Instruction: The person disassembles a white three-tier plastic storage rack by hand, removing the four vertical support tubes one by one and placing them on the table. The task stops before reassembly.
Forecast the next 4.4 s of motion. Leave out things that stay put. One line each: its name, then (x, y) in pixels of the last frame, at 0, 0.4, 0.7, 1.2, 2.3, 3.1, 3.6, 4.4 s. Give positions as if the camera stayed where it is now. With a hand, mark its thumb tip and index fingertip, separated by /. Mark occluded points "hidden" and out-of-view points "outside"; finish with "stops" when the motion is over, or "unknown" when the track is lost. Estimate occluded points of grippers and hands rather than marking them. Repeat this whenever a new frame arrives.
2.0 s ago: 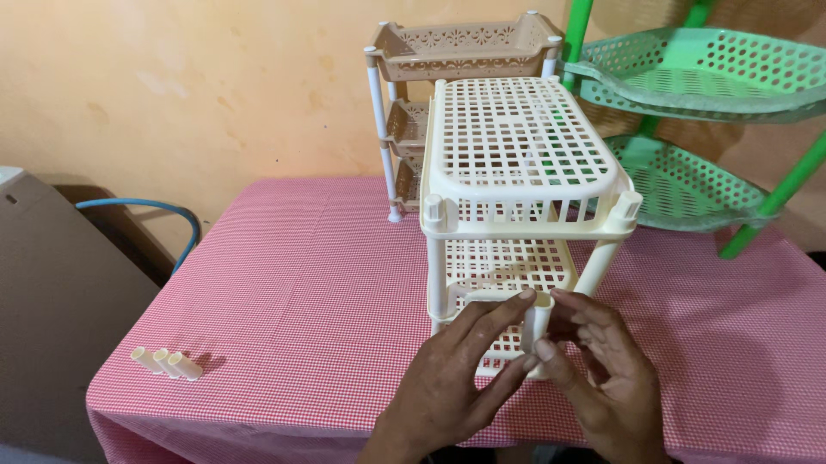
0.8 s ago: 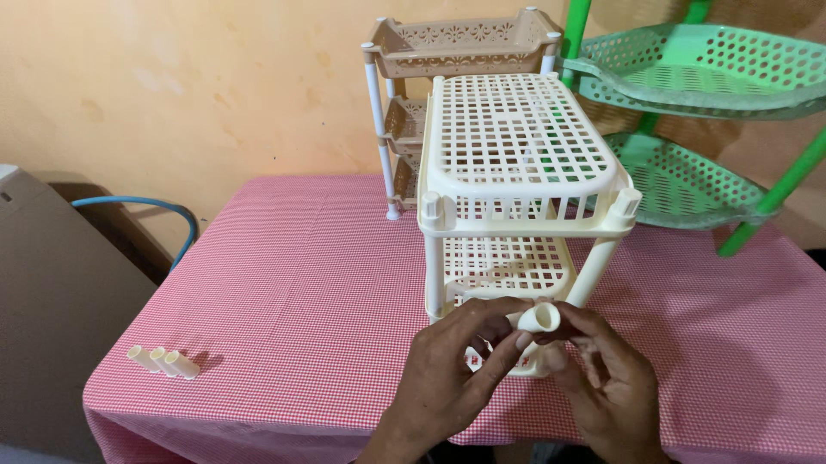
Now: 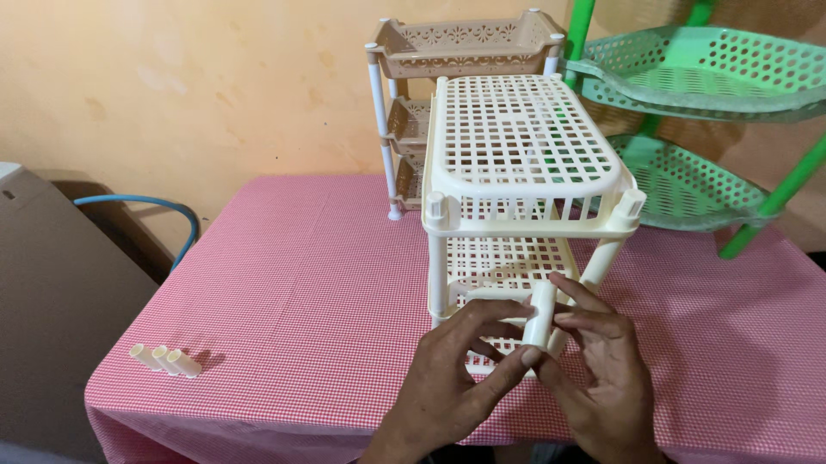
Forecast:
short cream plastic tube: (539, 314) (533, 313) (528, 304) (536, 314) (526, 325) (534, 308) (538, 317) (488, 350)
left hand: (537, 358)/(527, 309) (527, 348)/(512, 301) (509, 332)/(494, 294) (512, 332)/(500, 290) (527, 348)/(518, 303) (528, 349)/(544, 316) (529, 345)/(523, 284) (474, 385)/(474, 330)
right hand: (535, 356)/(561, 317) (533, 359)/(558, 317) (555, 349)/(576, 311) (561, 336)/(569, 305) (552, 341)/(539, 307) (554, 355)/(560, 325) (550, 356)/(564, 328) (501, 373)/(507, 332)

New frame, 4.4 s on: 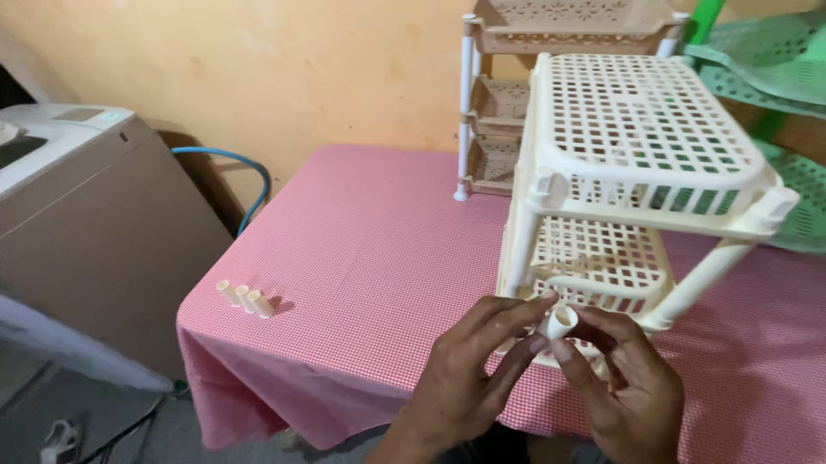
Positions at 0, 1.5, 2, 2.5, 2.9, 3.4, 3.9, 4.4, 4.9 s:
short cream plastic tube: (559, 322) (254, 318) (264, 323) (264, 323) (266, 313) stops
white three-tier plastic rack: (619, 200) (619, 200) (619, 200) (619, 200) (619, 200) (619, 200) (619, 200) (619, 200) (596, 220)
left hand: (545, 351)/(554, 297) (246, 338)/(236, 313) (259, 338)/(249, 321) (262, 342)/(251, 325) (247, 337)/(223, 308) (299, 317)/(276, 276) (501, 294)/(493, 242) (543, 286)/(543, 238) (560, 288)/(506, 217)
right hand: (563, 350)/(574, 311) (263, 332)/(266, 307) (272, 334)/(272, 312) (269, 332)/(272, 311) (261, 335)/(262, 287) (317, 317)/(322, 261) (527, 303)/(576, 247) (622, 270)/(713, 225) (601, 309)/(648, 252)

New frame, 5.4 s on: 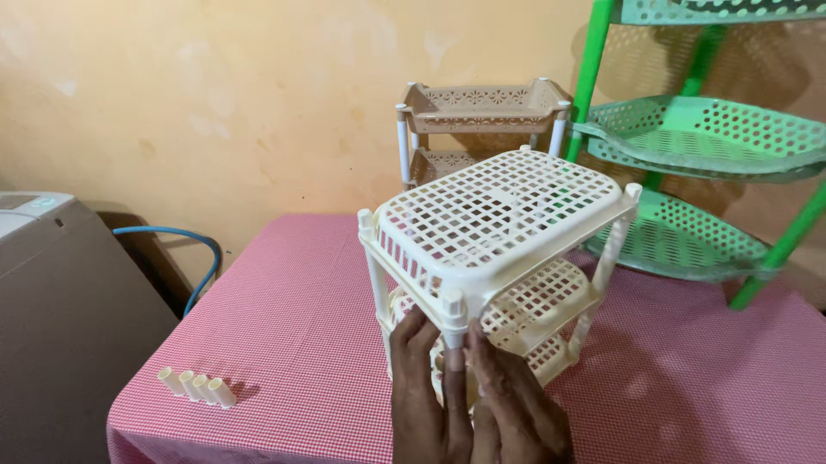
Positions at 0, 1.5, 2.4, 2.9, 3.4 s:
white three-tier plastic rack: (493, 277) (512, 292) (517, 295) (509, 284) (508, 288)
left hand: (454, 348)/(440, 306) (377, 283)/(389, 276) (382, 274)/(399, 271) (526, 327)/(499, 274) (557, 274)/(559, 221)
right hand: (481, 381)/(475, 333) (642, 282)/(669, 265) (643, 289)/(668, 264) (647, 285)/(647, 272) (649, 288)/(641, 273)

